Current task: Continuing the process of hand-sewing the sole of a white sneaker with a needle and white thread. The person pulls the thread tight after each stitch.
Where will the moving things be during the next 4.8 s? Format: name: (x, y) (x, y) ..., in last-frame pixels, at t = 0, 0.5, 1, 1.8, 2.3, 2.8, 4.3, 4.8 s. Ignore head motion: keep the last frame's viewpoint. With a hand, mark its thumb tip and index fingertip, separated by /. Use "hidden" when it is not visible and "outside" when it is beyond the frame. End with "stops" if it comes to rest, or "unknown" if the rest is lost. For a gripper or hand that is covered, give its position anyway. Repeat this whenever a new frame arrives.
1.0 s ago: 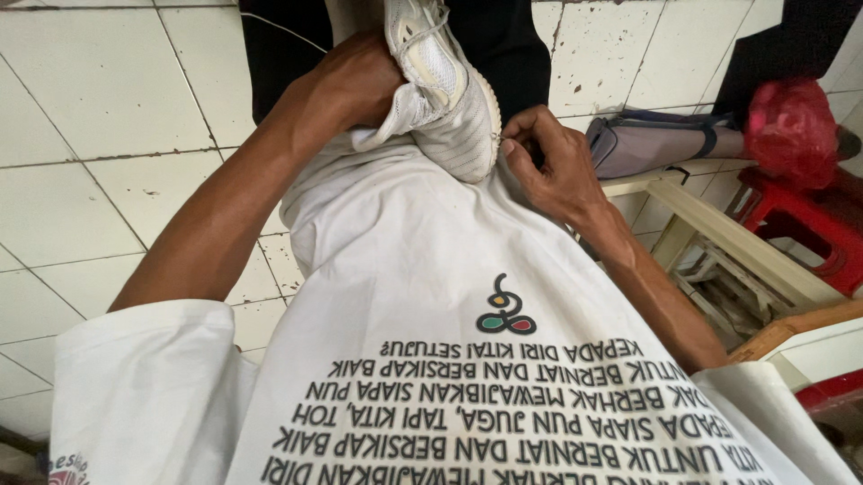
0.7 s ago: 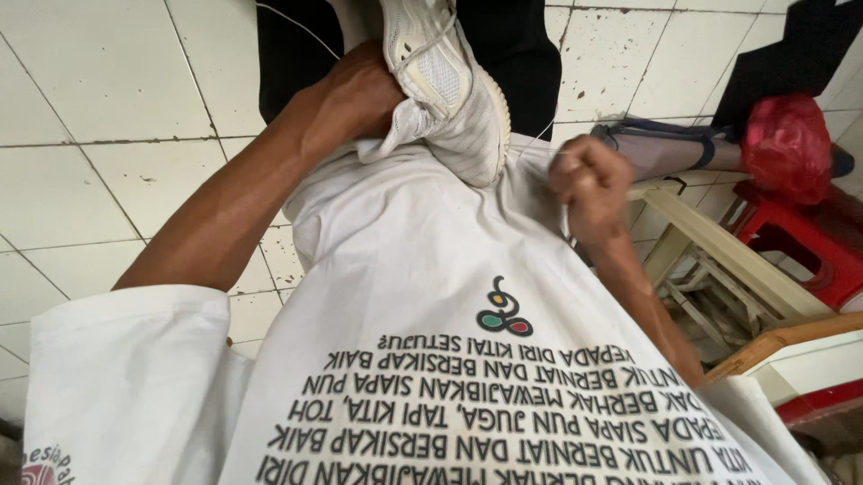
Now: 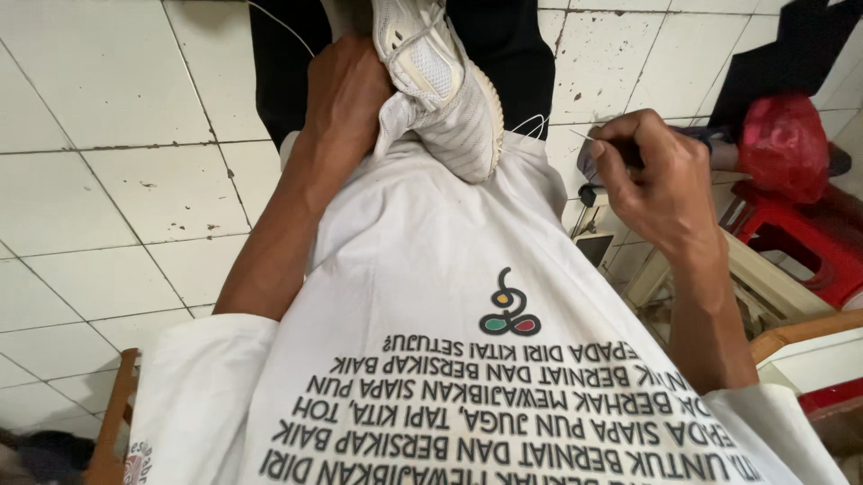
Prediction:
white sneaker: (440, 86) (437, 88) (431, 97) (431, 97) (417, 103) (431, 110) (428, 59) (415, 65)
dark-handled stitching awl: (615, 147) (546, 173) (797, 30) (569, 137) (512, 138) (521, 142) (524, 141) (517, 147)
white sewing thread: (531, 125) (532, 132) (530, 136) (502, 154) hidden hidden (510, 93) (510, 93)
left hand: (383, 77)/(373, 100) (387, 73)/(378, 92) (353, 54)/(357, 45) (314, 1)/(313, 46) unknown
right hand: (602, 152)/(598, 147) (536, 179)/(535, 179) (813, 49)/(793, 72) (512, 149)/(518, 140) (459, 147)/(471, 143) (474, 154)/(486, 152) (513, 148)/(490, 113) (509, 159)/(483, 122)

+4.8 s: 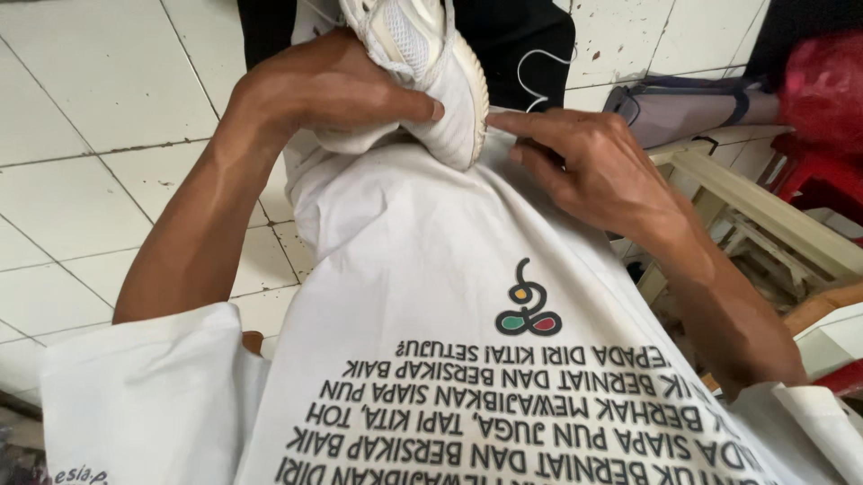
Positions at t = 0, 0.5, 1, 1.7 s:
white sneaker: (423, 65) (423, 128) (430, 113) (441, 82)
dark-handled stitching awl: (531, 144) (516, 191) (535, 195) (510, 158)
left hand: (438, 119)/(417, 84) (431, 184)/(438, 144) (438, 168)/(440, 119) (448, 143)/(435, 120)
right hand: (523, 157)/(495, 120) (506, 195)/(492, 181) (511, 193)/(500, 180) (513, 161)/(504, 162)

